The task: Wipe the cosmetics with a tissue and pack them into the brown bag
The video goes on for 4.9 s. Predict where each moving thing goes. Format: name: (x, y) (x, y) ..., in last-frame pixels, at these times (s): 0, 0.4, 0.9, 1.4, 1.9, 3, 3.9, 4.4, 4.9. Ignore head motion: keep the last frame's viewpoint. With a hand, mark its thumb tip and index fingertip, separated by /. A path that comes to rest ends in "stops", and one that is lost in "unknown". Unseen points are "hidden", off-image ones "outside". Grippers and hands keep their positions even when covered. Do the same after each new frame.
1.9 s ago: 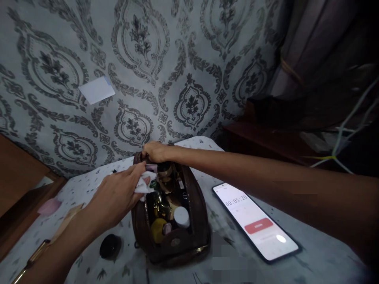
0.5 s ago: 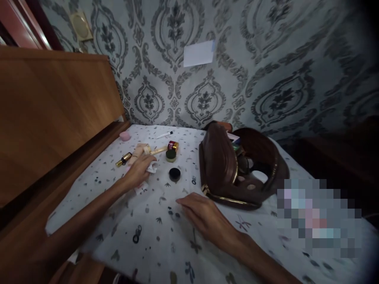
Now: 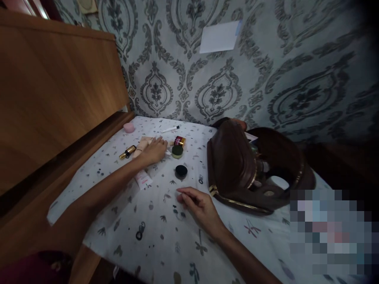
crumpled white tissue: (168, 150) (164, 161) (167, 195) (171, 197) (158, 157) (165, 163) (157, 162) (158, 164) (165, 170)
slim beige tube with metallic cap: (169, 144) (167, 153) (180, 194) (189, 197) (185, 188) (182, 189) (181, 188) (179, 186) (186, 189)
left hand: (161, 149)/(166, 145) (155, 160)/(162, 155) (165, 192)/(179, 183) (167, 191)/(179, 181) (172, 157)/(167, 161) (178, 166)/(172, 162) (170, 160)/(167, 163) (170, 159)/(165, 168) (177, 168)/(171, 168)
right hand: (182, 194)/(175, 192) (183, 191)/(179, 186) (183, 192)/(181, 195) (191, 196)/(187, 199) (194, 194)/(191, 198) (188, 194)/(188, 199) (184, 202)/(182, 193) (183, 201)/(179, 190) (189, 194)/(183, 191)

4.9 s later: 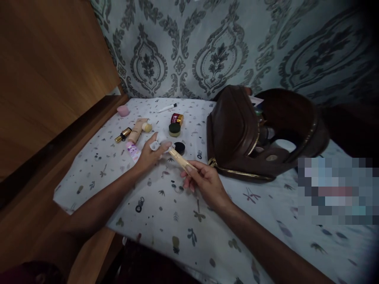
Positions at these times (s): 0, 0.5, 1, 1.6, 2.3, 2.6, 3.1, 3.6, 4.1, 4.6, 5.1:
crumpled white tissue: (159, 146) (161, 144) (161, 151) (165, 152) (174, 167) (167, 157) (176, 173) (165, 156) (168, 158) (162, 150) (156, 151)
slim beige tube with metallic cap: (181, 161) (183, 161) (177, 161) (162, 168) (186, 167) (178, 160) (175, 159) (173, 158) (178, 159) (176, 155) (174, 162)
left hand: (171, 142)/(166, 144) (173, 142)/(168, 143) (163, 133)/(169, 141) (178, 153)/(175, 156) (169, 160)/(171, 159) (162, 150)/(164, 151) (172, 161)/(173, 161) (161, 149)/(161, 148) (166, 152)/(165, 152) (159, 150)/(160, 148) (168, 158)/(167, 152)
right hand: (184, 166)/(179, 165) (184, 167)/(184, 170) (181, 169)/(184, 182) (184, 168)/(187, 177) (188, 166)/(190, 166) (191, 163)/(194, 168) (181, 175)/(178, 175) (185, 168)/(187, 164) (188, 167)/(188, 164) (191, 163)/(192, 162) (187, 173)/(188, 175)

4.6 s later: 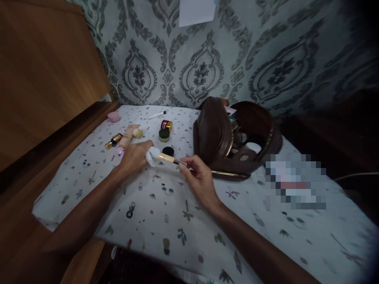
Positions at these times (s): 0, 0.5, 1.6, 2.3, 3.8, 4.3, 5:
crumpled white tissue: (152, 155) (146, 155) (230, 116) (236, 117) (138, 118) (123, 121) hidden
slim beige tube with metallic cap: (166, 159) (163, 165) outside (253, 83) hidden hidden hidden
left hand: (150, 155)/(150, 153) (158, 162)/(157, 156) (234, 116)/(241, 109) (247, 114)/(239, 118) (152, 113)/(148, 122) (131, 118)/(129, 122) (161, 118)/(158, 114)
right hand: (179, 165)/(180, 164) (176, 175)/(177, 176) outside/(370, 93) (245, 90)/(247, 92) (261, 153)/(248, 156) (173, 181)/(172, 185) (171, 181)/(171, 184)

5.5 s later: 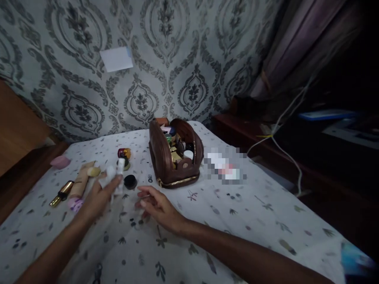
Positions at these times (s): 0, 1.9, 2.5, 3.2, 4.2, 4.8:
crumpled white tissue: hidden hidden (133, 222) (128, 227) (133, 215) (122, 201)
white tube with black cap: hidden (133, 203) (133, 205) (128, 208) (141, 203) (137, 201)
right hand: (139, 203)/(135, 191) (135, 217)/(135, 216) (139, 223)/(136, 216) (131, 225)/(132, 232) (141, 205)/(140, 193) (139, 210)/(143, 204)

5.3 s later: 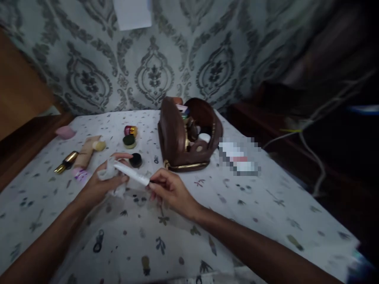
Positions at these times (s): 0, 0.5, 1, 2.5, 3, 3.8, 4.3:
crumpled white tissue: (111, 175) (137, 187) (172, 204) (178, 112) (178, 111) (179, 109) (180, 109)
white tube with black cap: (132, 174) (134, 186) hidden (198, 86) (200, 89) (194, 96) (184, 106)
right hand: (145, 186)/(151, 184) (142, 205)/(150, 201) (205, 187)/(189, 183) (203, 72)/(201, 73) (208, 73)/(204, 75) (199, 84)/(194, 84) (187, 99)/(183, 98)

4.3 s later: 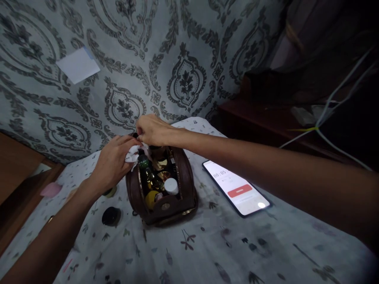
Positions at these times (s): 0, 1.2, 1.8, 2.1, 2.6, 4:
crumpled white tissue: (133, 155) (130, 156) (138, 152) (138, 152) (138, 151) (102, 187)
white tube with black cap: (143, 144) (140, 140) (139, 122) (140, 118) (136, 128) hidden
left hand: (134, 152)/(142, 150) (133, 150)/(140, 148) (134, 153)/(140, 149) (138, 153)/(141, 149) (138, 152)/(142, 149) (106, 185)/(113, 183)
right hand: (143, 137)/(139, 137) (140, 134)/(139, 136) (137, 107)/(136, 109) (137, 100)/(138, 103) (134, 115)/(133, 115) (144, 139)/(137, 141)

